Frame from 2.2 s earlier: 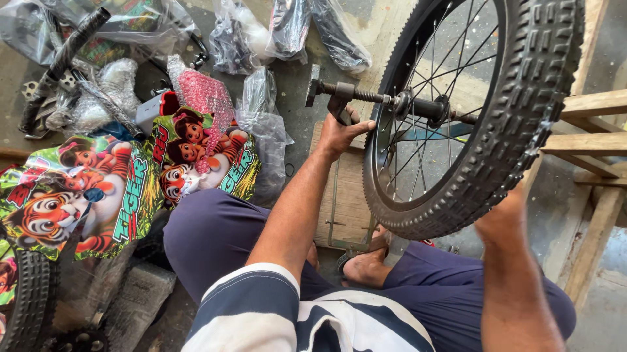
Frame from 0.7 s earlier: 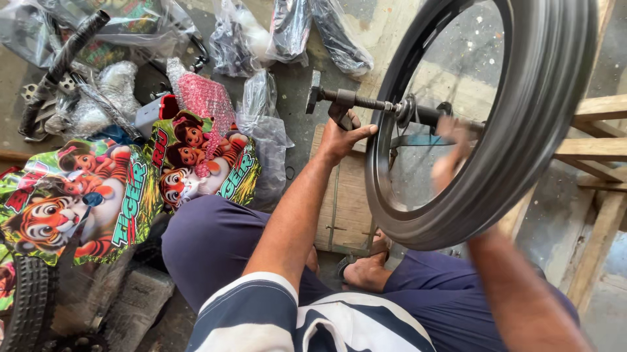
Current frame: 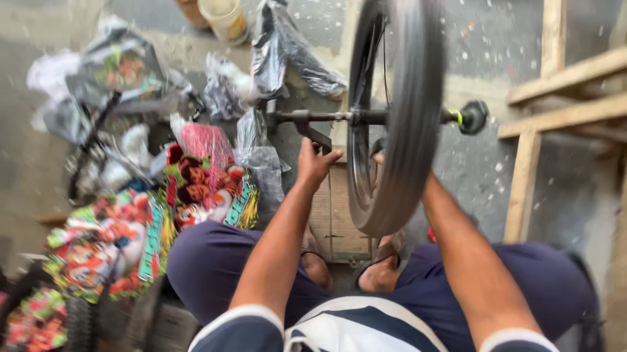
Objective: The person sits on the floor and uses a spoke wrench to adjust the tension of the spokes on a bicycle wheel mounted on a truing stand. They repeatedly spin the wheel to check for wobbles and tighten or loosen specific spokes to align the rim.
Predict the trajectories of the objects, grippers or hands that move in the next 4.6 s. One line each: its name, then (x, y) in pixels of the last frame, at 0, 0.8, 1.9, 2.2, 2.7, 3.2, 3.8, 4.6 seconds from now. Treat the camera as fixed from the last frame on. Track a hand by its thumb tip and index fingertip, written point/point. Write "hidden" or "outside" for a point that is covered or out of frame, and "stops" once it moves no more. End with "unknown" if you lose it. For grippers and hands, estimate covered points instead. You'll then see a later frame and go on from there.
black spoked bicycle wheel with knobby tire: (394, 112) (369, 120) (337, 113) (347, 114) (362, 112) (376, 112) stops
left hand: (340, 151)/(321, 141) (329, 185)/(322, 173) (280, 191)/(294, 191) (301, 209)/(311, 207) (331, 230)/(329, 217) (374, 253)/(343, 212) (386, 261)/(356, 207) (387, 265)/(358, 208)
right hand: (384, 154)/(382, 150) (362, 151)/(369, 148) (356, 147)/(362, 144) stops

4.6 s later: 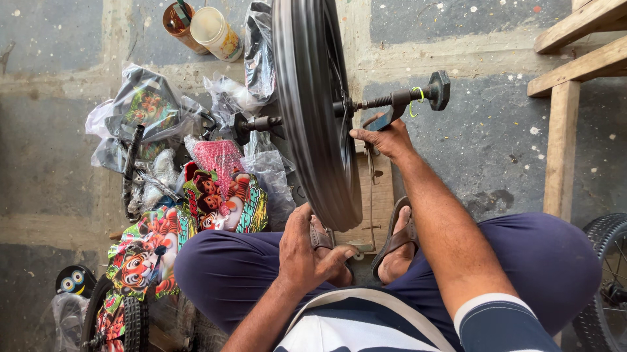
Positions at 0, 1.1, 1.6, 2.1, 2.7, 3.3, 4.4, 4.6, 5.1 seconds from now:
black spoked bicycle wheel with knobby tire: (316, 110) (302, 116) (308, 117) (313, 116) (310, 119) (309, 121) (311, 119) (308, 121) (306, 118)
small round metal spoke wrench: hidden hidden (364, 163) (368, 171) (349, 173) (336, 170) hidden hidden hidden
left hand: (355, 252)/(317, 201) (320, 179)/(324, 170) (307, 162)/(316, 161) (313, 159)/(323, 161) (311, 154)/(320, 157) (319, 158)/(324, 151) (325, 187)/(337, 172) (330, 191)/(336, 176) (325, 178)/(329, 163)
right hand: (352, 135)/(365, 128) (359, 150)/(374, 138) (365, 160)/(358, 154) (364, 170)/(356, 165) (354, 170)/(351, 165) (335, 176)/(336, 163) (350, 232)/(349, 193) stops

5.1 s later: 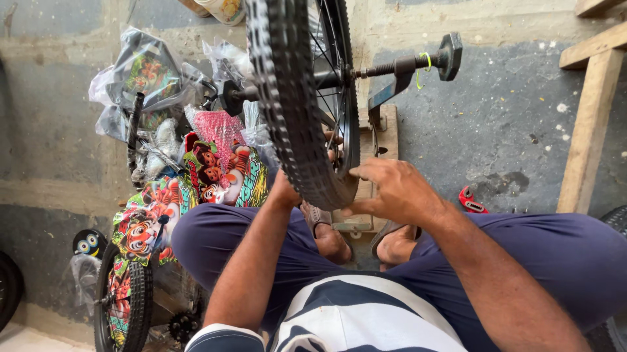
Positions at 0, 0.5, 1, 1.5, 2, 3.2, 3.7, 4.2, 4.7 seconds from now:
black spoked bicycle wheel with knobby tire: (304, 88) (304, 85) (303, 87) (306, 85) (319, 79) (316, 78) (312, 75) (313, 77) (318, 82)
left hand: (325, 155)/(330, 138) (333, 162)/(334, 142) (336, 161)/(335, 150) (316, 173)/(336, 152) (317, 166)/(324, 154) (281, 166)/(289, 145) (246, 18)/outside (270, 129)/(303, 107) (301, 192)/(311, 175)
right hand: (345, 214)/(351, 175) (343, 216)/(351, 178) (342, 218)/(351, 184) (355, 198)/(349, 196) (340, 174)/(336, 150) (361, 106)/(373, 106) (363, 105)/(376, 101) stops

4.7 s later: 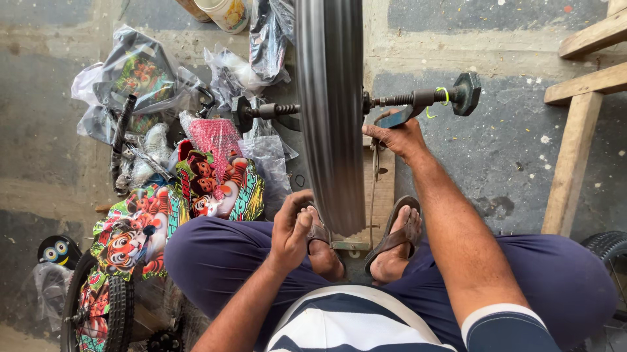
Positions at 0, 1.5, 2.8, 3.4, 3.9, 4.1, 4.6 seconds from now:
black spoked bicycle wheel with knobby tire: (330, 108) (329, 107) (329, 109) (316, 104) stops
small round metal spoke wrench: hidden hidden hidden (367, 159) (351, 165) stops
left hand: (308, 213)/(315, 196) (344, 258)/(319, 201) (357, 245)/(341, 211) (329, 151)/(337, 141) (341, 152)/(344, 146) (338, 152)/(342, 145) (342, 168)/(340, 149)
right hand: (363, 129)/(376, 124) (363, 131)/(376, 127) (361, 133)/(373, 131) (371, 165)/(366, 154) (356, 166)/(350, 157) (355, 169)/(349, 156) (346, 172)/(343, 162)

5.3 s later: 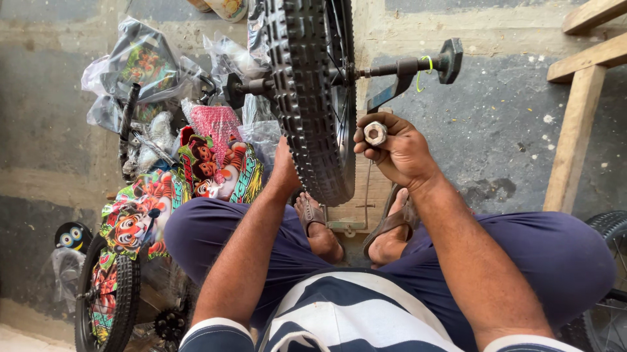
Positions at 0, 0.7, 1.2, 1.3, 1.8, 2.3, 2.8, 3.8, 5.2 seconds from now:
black spoked bicycle wheel with knobby tire: (312, 86) (310, 88) (308, 87) (308, 88) (306, 87) (308, 85) (307, 86) (327, 81) (313, 72)
small round metal spoke wrench: (375, 133) (350, 140) (342, 140) (341, 141) hidden hidden hidden hidden hidden
left hand: (323, 150)/(323, 143) (308, 134)/(318, 136) (310, 136)/(318, 132) (316, 135)/(324, 130) (349, 153)/(337, 145) (321, 162)/(328, 147) (327, 150)/(333, 134) (335, 157)/(338, 152) (246, 28)/outside
right hand: (372, 132)/(364, 122) (349, 139)/(349, 126) (341, 149)/(339, 136) (343, 148)/(340, 134) (359, 174)/(355, 139) (354, 198)/(353, 161) (351, 201)/(351, 166) (354, 162)/(353, 146) (359, 102)/(369, 97)

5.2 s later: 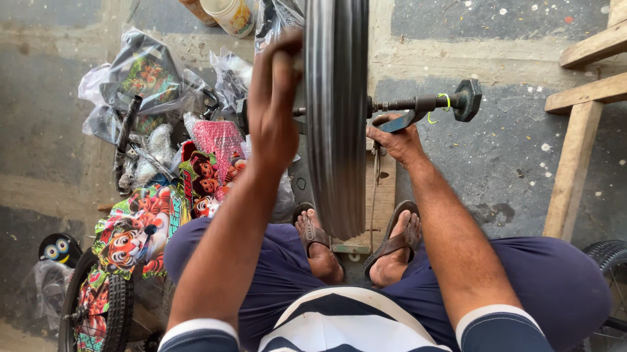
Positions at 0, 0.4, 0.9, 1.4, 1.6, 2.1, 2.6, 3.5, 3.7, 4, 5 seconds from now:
left hand: (280, 68)/(293, 41) (277, 154)/(309, 99) (279, 150)/(295, 128) (294, 177)/(316, 167) (290, 204)/(305, 200) (316, 239)/(321, 223) (334, 252)/(328, 217) (365, 245)/(345, 214) (365, 242)/(346, 213) (362, 243)/(342, 212) (361, 233)/(349, 213)

